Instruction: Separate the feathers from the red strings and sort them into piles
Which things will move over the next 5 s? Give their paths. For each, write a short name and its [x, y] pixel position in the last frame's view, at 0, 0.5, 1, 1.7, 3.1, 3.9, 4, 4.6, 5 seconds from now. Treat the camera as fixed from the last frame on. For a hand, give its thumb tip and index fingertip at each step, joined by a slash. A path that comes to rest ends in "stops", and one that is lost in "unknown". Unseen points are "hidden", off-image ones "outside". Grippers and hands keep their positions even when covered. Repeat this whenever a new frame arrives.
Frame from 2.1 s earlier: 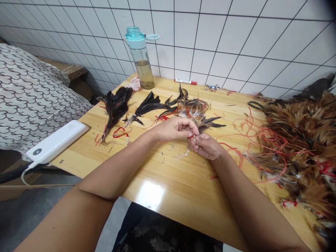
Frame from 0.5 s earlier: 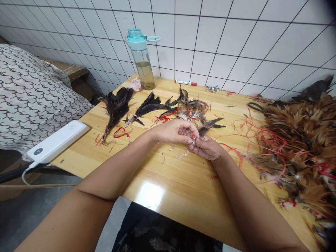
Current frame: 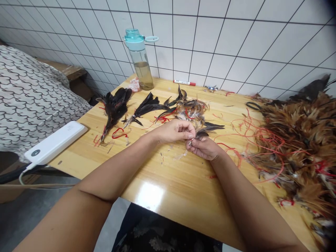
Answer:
brown and black feather bundle: [201, 132] [198, 128] [196, 121] [195, 124] stops
left hand: [197, 138]/[193, 138] [194, 131]/[190, 133] [189, 124]/[187, 128] [190, 129]/[190, 131] [187, 133]/[188, 131] [188, 135]/[188, 136] stops
right hand: [192, 142]/[189, 143] [195, 130]/[194, 132] [193, 127]/[197, 130] [191, 133]/[190, 134] [193, 134]/[191, 135] [193, 132]/[191, 133] [194, 132]/[191, 132] [192, 133]/[189, 131] [192, 133]/[190, 133]

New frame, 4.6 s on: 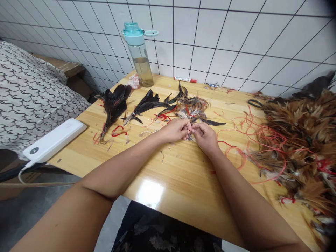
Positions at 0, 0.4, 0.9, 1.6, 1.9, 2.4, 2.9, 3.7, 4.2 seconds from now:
left hand: [188, 133]/[190, 132] [189, 132]/[190, 132] [192, 131]/[191, 130] [192, 126]/[191, 125] [191, 129]/[191, 127] [190, 131]/[190, 131] [189, 130]/[191, 129] [191, 126]/[191, 127] [188, 124]/[191, 125]

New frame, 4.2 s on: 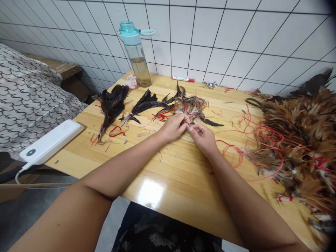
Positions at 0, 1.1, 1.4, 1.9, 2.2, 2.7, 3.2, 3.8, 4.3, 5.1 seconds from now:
right hand: [189, 128]/[189, 131] [191, 129]/[191, 129] [192, 128]/[192, 129] [192, 128]/[192, 128] [195, 126]/[195, 127] [199, 126]/[196, 125] [190, 130]/[190, 128] [192, 130]/[191, 134] [191, 128]/[191, 126] [195, 133]/[190, 134]

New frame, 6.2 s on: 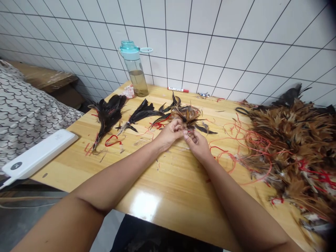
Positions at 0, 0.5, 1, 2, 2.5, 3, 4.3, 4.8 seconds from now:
brown and black feather bundle: [187, 122] [183, 124] [193, 117] [232, 142] [255, 157] [257, 154] hidden hidden
glossy green-black feather: hidden hidden hidden hidden hidden hidden [187, 110] [193, 114]
left hand: [190, 132]/[182, 126] [190, 134]/[188, 125] [185, 125]/[181, 123] [186, 132]/[186, 131] [182, 128]/[183, 126] [174, 122]/[178, 122] [197, 120]/[191, 121] [199, 128]/[194, 127]
right hand: [184, 136]/[184, 135] [185, 137]/[183, 136] [195, 130]/[194, 134] unknown

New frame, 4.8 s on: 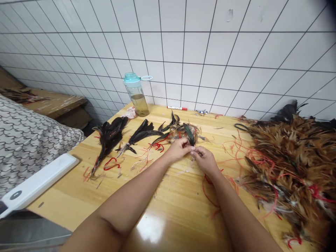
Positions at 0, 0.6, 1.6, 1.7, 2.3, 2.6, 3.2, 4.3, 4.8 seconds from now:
glossy green-black feather: [190, 135] [161, 117] [159, 126] stops
small tuft of brown feathers: hidden hidden [192, 139] [192, 139] [195, 133] [198, 134] [204, 134] [195, 139] [193, 143]
left hand: [196, 149]/[192, 148] [158, 127]/[158, 126] [188, 143]/[187, 145] [187, 141]/[187, 143] [194, 141]/[192, 141] [192, 148]/[193, 150] [193, 148]/[194, 149] [190, 144]/[190, 145] [192, 145]/[192, 146]
right hand: [191, 152]/[191, 154] [194, 149]/[192, 150] [205, 140]/[203, 142] [205, 140]/[203, 142] [195, 144]/[193, 147] unknown

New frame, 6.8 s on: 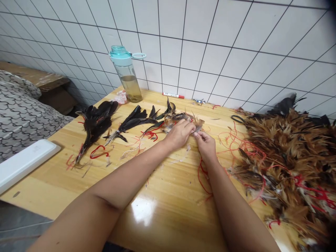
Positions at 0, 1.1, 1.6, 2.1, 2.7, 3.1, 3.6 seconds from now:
small tuft of brown feathers: [198, 125] [198, 127] [197, 124] [207, 124] [207, 124] [206, 124] [198, 124]
left hand: [193, 130]/[193, 132] [194, 133]/[192, 135] [194, 131]/[188, 133] [187, 130]/[188, 132] [184, 124]/[185, 125] [186, 122]/[186, 121] [193, 128]/[191, 124]
right hand: [194, 133]/[193, 136] [193, 135]/[193, 140] [193, 133]/[190, 133] [204, 130]/[201, 132] [203, 130]/[201, 134] [202, 131]/[199, 133] [196, 132]/[193, 133]

